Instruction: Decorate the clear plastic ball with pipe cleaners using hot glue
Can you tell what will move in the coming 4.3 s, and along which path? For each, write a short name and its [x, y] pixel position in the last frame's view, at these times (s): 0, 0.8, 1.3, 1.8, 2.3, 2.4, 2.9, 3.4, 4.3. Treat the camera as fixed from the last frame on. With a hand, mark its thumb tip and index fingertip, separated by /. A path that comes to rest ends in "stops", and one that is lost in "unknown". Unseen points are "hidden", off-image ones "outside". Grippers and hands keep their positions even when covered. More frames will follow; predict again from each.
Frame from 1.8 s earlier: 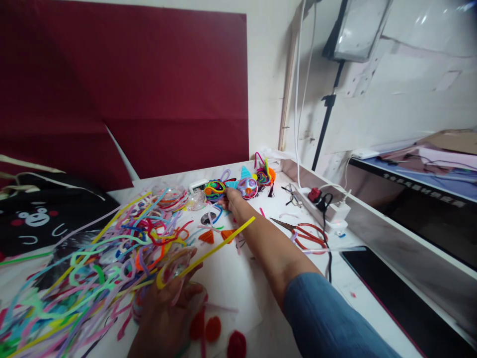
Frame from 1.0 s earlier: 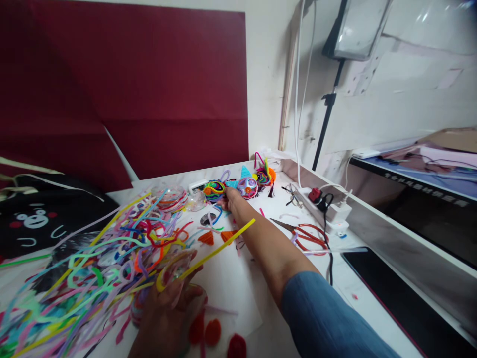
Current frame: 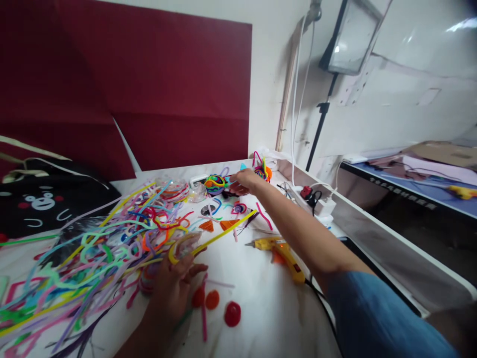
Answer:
clear plastic ball with pipe cleaner trim: [184, 253] [189, 251] [193, 253] [189, 252] [193, 255] [192, 257] stops
yellow pipe cleaner: [226, 232] [230, 237] [234, 241] [232, 238] [235, 241] [237, 242] [240, 245] [242, 248] [244, 242]
red-handled scissors: [291, 224] [291, 224] [291, 224] [291, 224] [291, 224] [291, 224] [291, 224] [288, 217] [265, 288]
left hand: [198, 252]/[189, 238] [203, 257]/[192, 236] [210, 259]/[197, 235] [206, 258]/[195, 234] [211, 261]/[200, 239] [211, 262]/[200, 240] [214, 266]/[201, 239] [212, 269]/[200, 241] [203, 270]/[203, 249]
right hand: [228, 180]/[230, 182] [298, 284]/[291, 277] [295, 277]/[291, 258] [335, 273]/[335, 266] [353, 302]/[352, 294] [351, 305]/[350, 296] [313, 237]/[308, 234] [294, 220]/[285, 207] [256, 301]/[262, 286]

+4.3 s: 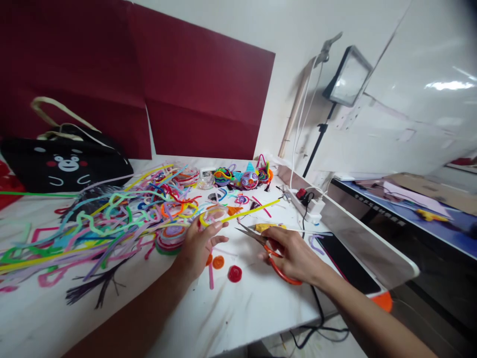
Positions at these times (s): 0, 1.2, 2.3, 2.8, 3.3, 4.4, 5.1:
yellow pipe cleaner: [255, 210] [251, 211] [253, 211] [255, 211] [255, 211] [256, 222] [243, 253]
red-handled scissors: [267, 246] [254, 242] [255, 246] [255, 246] [257, 248] [259, 250] [264, 250]
left hand: [223, 223]/[220, 213] [225, 224]/[224, 214] [227, 224]/[226, 212] [227, 224]/[225, 211] [228, 225]/[225, 213] [231, 227]/[225, 217] [231, 230]/[221, 212]
right hand: [259, 255]/[263, 248] [247, 246]/[249, 238] [246, 250]/[249, 242] [244, 251]/[248, 244] [246, 248]/[257, 254] [245, 264]/[260, 257] [268, 252]/[264, 247]

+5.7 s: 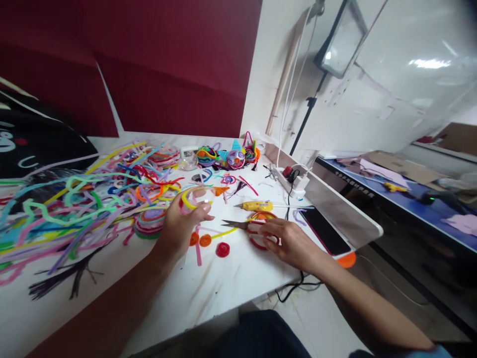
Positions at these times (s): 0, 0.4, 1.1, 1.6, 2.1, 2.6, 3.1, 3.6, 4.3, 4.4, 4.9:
red-handled scissors: [250, 227] [252, 227] [252, 227] [252, 227] [252, 227] [250, 227] [231, 222] stops
yellow hot glue gun: [259, 208] [259, 208] [259, 208] [259, 208] [259, 208] [259, 208] [259, 208] [262, 210] [276, 189] [274, 195] [266, 212]
right hand: [263, 237]/[255, 234] [290, 233]/[285, 233] [254, 243]/[248, 243] [210, 258]/[217, 249] [208, 259]/[212, 261] [255, 230]/[255, 227] [255, 217]/[253, 217] [263, 219]/[270, 216] [275, 205]/[273, 204] [270, 213]/[274, 210] [258, 226]/[261, 216]

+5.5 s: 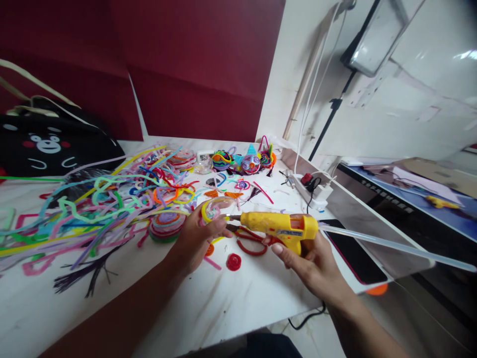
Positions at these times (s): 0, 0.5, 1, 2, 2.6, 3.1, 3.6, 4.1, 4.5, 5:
yellow hot glue gun: [282, 228] [282, 228] [280, 226] [278, 223] [280, 222] [285, 221] [302, 211] [286, 222] [293, 225] [293, 225]
right hand: [274, 245]/[277, 230] [274, 247]/[278, 231] [275, 244]/[278, 226] [276, 241]/[278, 221] [279, 242]/[281, 224] [277, 240]/[280, 226] [293, 223]/[297, 225] [291, 223]/[295, 219] [232, 222]/[226, 233] [232, 218]/[227, 233]

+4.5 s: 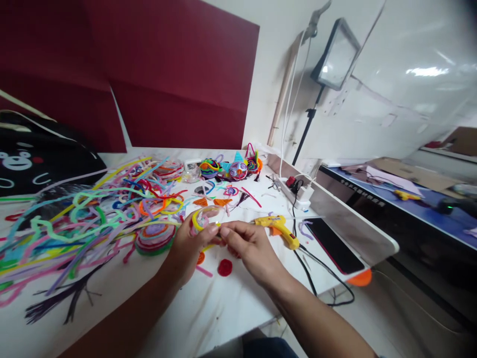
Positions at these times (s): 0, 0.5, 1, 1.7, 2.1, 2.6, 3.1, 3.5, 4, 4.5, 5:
clear plastic ball with pipe cleaner trim: [206, 221] [207, 221] [206, 220] [209, 220] [210, 220] [210, 221] [209, 221] [210, 221] [214, 220] [228, 215] [234, 213]
left hand: [220, 225]/[214, 212] [221, 226]/[215, 212] [219, 226]/[213, 211] [220, 227]/[214, 210] [221, 229]/[213, 209] [219, 230]/[211, 209] [219, 229]/[211, 212] [220, 228]/[209, 209] [222, 227]/[213, 206] [211, 217]/[215, 209] [200, 212]/[201, 217]
right hand: [219, 228]/[215, 239] [220, 224]/[216, 239] [219, 226]/[217, 237] [225, 232]/[222, 238] [226, 230]/[224, 237] [225, 230]/[224, 238] [223, 230]/[222, 239] [225, 229]/[223, 238] [231, 223]/[230, 227] [238, 201]/[240, 203] [249, 201]/[250, 202]

